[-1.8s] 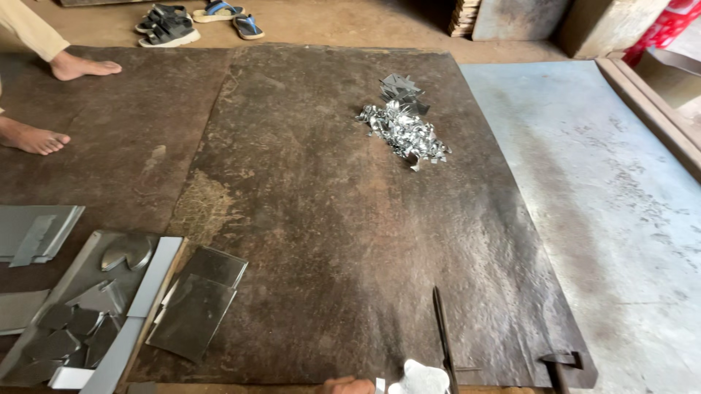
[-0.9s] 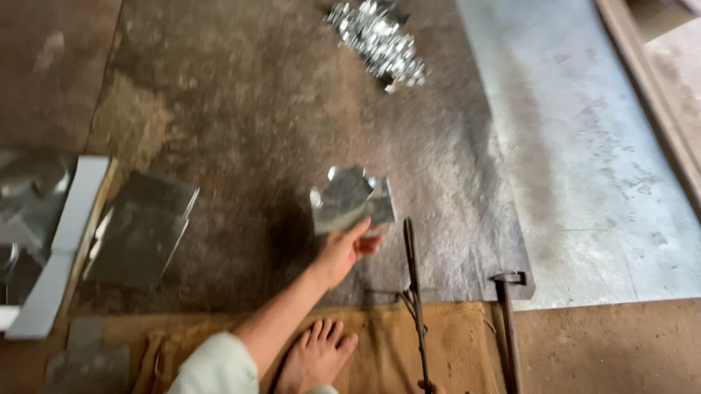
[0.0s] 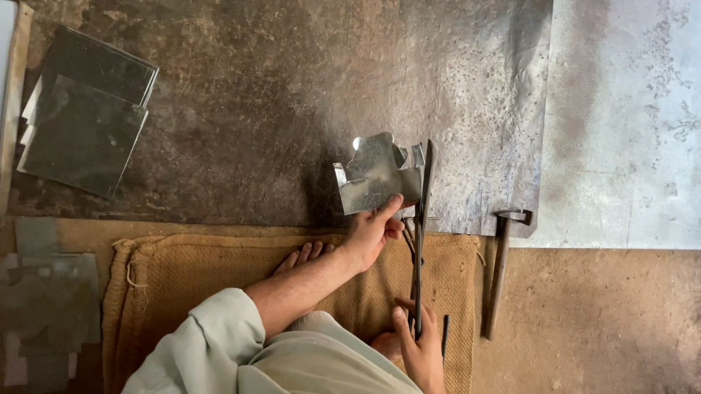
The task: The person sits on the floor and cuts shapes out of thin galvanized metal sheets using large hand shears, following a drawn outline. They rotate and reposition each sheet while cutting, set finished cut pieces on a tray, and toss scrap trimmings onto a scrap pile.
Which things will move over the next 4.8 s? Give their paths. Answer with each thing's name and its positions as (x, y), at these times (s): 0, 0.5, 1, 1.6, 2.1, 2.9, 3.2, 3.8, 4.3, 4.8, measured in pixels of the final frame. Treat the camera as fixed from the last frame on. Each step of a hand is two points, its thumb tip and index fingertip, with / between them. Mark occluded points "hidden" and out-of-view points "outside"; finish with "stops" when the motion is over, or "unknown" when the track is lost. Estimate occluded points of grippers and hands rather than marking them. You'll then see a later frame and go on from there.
flower-shaped metal cutout with tabs: (378, 175) (380, 170) (453, 132) (462, 155) (460, 154) (456, 163) (376, 126) (318, 217) (277, 190) (313, 198)
left hand: (395, 203)/(398, 214) (395, 200)/(395, 216) (419, 155)/(419, 139) (423, 172)/(423, 156) (419, 174)/(418, 165) (415, 181)/(414, 168) (379, 166)/(384, 163) (306, 247)/(307, 239) (286, 224)/(287, 217) (314, 239)/(307, 197)
right hand: (398, 313)/(402, 303) (402, 307)/(401, 305) (409, 313)/(403, 309) (406, 316)/(396, 314) (401, 310)/(395, 313) (400, 313)/(394, 323) (412, 290)/(424, 277) (320, 280)/(319, 273) (325, 231)/(324, 225) (363, 211)/(366, 195)

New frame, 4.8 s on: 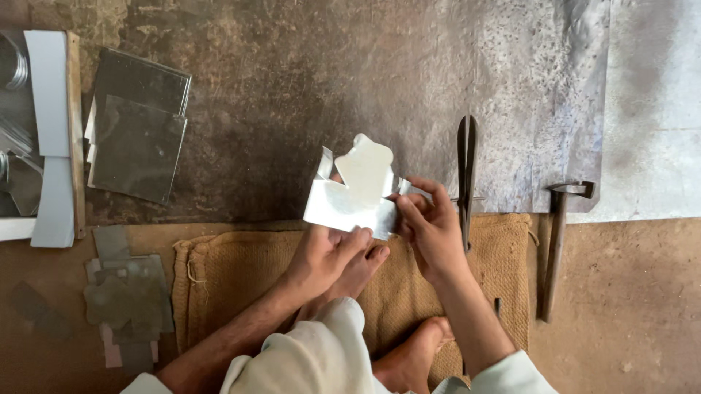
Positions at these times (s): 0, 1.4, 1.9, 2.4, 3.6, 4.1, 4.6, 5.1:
flower-shaped metal cutout with tabs: (357, 190) (396, 111) (424, 136) (424, 137) (426, 144) (485, 108) (511, 155) (510, 158)
large iron hand shears: (466, 208) (458, 224) (459, 215) (458, 216) (460, 217) (462, 216) (458, 221) (457, 222)
left hand: (361, 232)/(351, 191) (402, 158)/(395, 151) (440, 175)/(434, 172) (439, 180)/(433, 177) (445, 196)/(447, 196) (443, 151)/(453, 126) (459, 171)/(480, 150) (448, 171)/(466, 147)
right hand: (408, 200)/(410, 183) (442, 275)/(453, 255) (453, 295)/(455, 280) (445, 289)/(452, 287) (455, 292)/(455, 282) (463, 297)/(461, 281) (457, 295)/(452, 286) (447, 294)/(444, 300)

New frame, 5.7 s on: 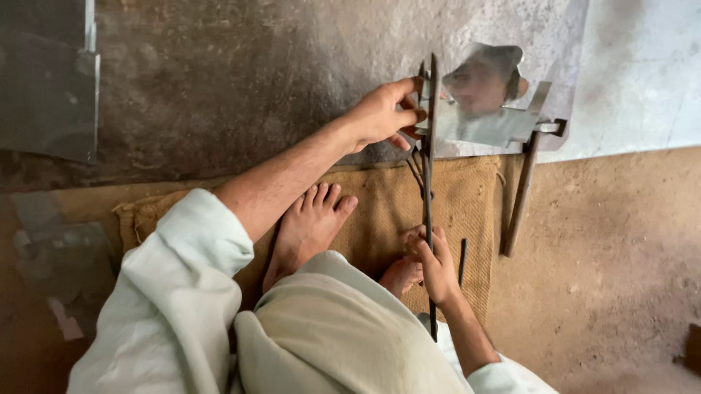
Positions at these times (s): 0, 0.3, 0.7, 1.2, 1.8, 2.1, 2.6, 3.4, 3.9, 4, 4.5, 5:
flower-shaped metal cutout with tabs: (482, 100) (482, 97) (418, 22) (332, 80) (272, 92) (237, 90) (293, 133) outside outside outside stops
large iron hand shears: (428, 166) (427, 165) (418, 155) (418, 155) (418, 155) (418, 155) (418, 155) (442, 128) (440, 133) (439, 133) (433, 134) (425, 140)
rectangular galvanized metal sheet: (46, 98) (46, 98) (46, 98) (46, 98) (46, 98) (46, 98) (46, 98) (46, 98) (46, 98) (46, 98) (49, 84) (31, 83)
left hand: (419, 118)/(432, 92) (419, 117)/(433, 89) (384, 90)/(388, 56) (302, 152)/(300, 131) (258, 152)/(254, 144) (249, 155)/(237, 130) (236, 148)/(239, 137) outside outside outside (56, 112)/(75, 127) (55, 122)/(26, 131)
right hand: (418, 241)/(409, 240) (416, 241)/(412, 246) (433, 212)/(432, 199) (347, 136)/(329, 137) (299, 164)/(299, 156) (339, 75)/(349, 53) (326, 148)/(330, 118) (441, 146)/(444, 140) (425, 154)/(427, 151) (422, 151)/(426, 149) (414, 153)/(416, 150) (405, 155)/(404, 153)

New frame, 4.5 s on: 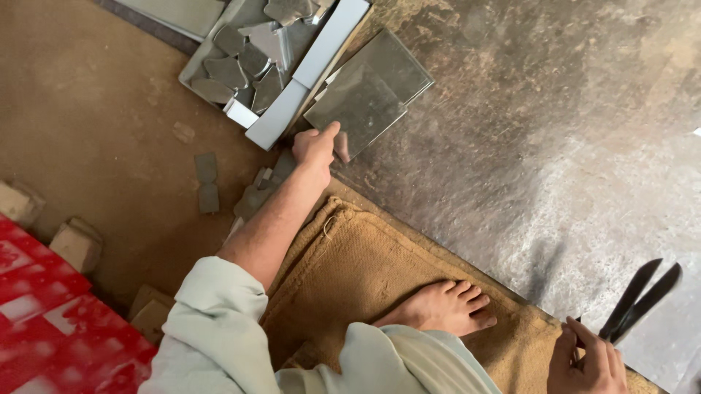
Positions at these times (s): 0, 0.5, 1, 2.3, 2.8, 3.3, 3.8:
large iron hand shears: (613, 331) (608, 331) (608, 333) (606, 344) (606, 344) (606, 344) (588, 351)
rectangular galvanized metal sheet: (355, 111) (354, 107) (353, 103) (530, 247) (544, 237) (602, 264) (629, 221)
left hand: (336, 124)/(330, 135) (335, 130)/(310, 122) (335, 115)/(319, 114) (514, 256)/(522, 188) (491, 223)/(521, 171) (544, 243)/(576, 182) (578, 213)/(590, 163)
right hand: (570, 329)/(573, 327) (566, 325)/(566, 323) (563, 321)/(564, 320) (523, 252)/(591, 247) (523, 270)/(607, 250) (557, 338)/(632, 323) outside

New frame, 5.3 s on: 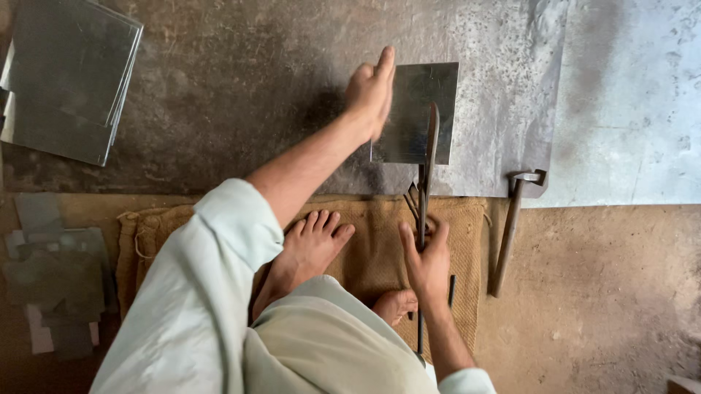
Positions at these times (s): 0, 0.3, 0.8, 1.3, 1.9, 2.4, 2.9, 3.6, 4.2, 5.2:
rectangular galvanized metal sheet: (415, 114) (433, 116) (475, 142) (472, 141) (473, 160) (474, 163) (473, 168) (473, 166) (452, 123) (440, 118)
left hand: (390, 55)/(385, 78) (431, 44)/(428, 75) (539, 119)/(506, 109) (542, 110)/(514, 106) (541, 128)/(508, 129) (539, 127)/(508, 132) (537, 129)/(505, 134) (533, 139)/(502, 139) (439, 82)/(452, 84) (420, 85)/(427, 77)
right hand: (402, 225)/(424, 223) (393, 208)/(414, 216) (396, 258)/(415, 249) (406, 276)/(413, 267) (404, 276)/(411, 285) (404, 278)/(412, 272) (408, 280)/(410, 268) (406, 281)/(409, 276) (408, 278)/(411, 271) (410, 270)/(412, 271)

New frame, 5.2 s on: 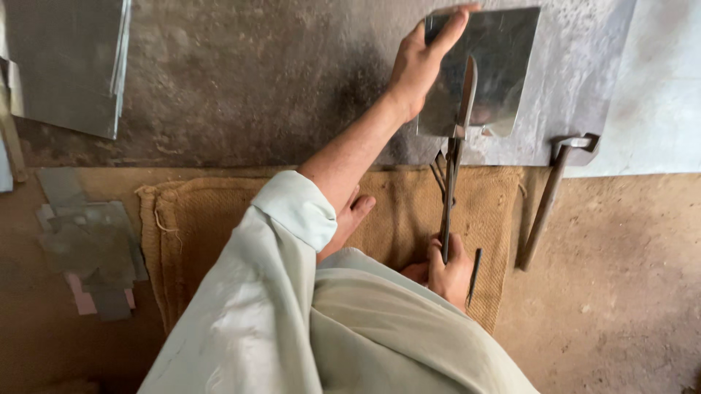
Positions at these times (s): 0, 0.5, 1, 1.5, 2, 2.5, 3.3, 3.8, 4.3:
large iron hand shears: (453, 159) (452, 167) (451, 168) (448, 166) (446, 169) (453, 173) (461, 176) (462, 179) (462, 188)
rectangular galvanized metal sheet: (478, 72) (477, 89) (472, 94) (466, 91) (452, 92) (439, 117) (449, 122) (454, 125) (454, 139)
left hand: (456, 32)/(465, 21) (456, 48)/(468, 41) (455, 50)/(468, 44) (466, 36)/outside (425, 82)/(425, 51) (414, 142)/(406, 137) (438, 187)/(453, 126) (445, 202)/(454, 132) (440, 210)/(454, 144)
right hand: (435, 242)/(437, 242) (435, 247)/(437, 242) (432, 246)/(435, 239) (431, 241)/(431, 239) (432, 246)/(432, 238) (437, 245)/(442, 238) (441, 241)/(443, 229) (444, 243)/(443, 238) (430, 253)/(432, 254)

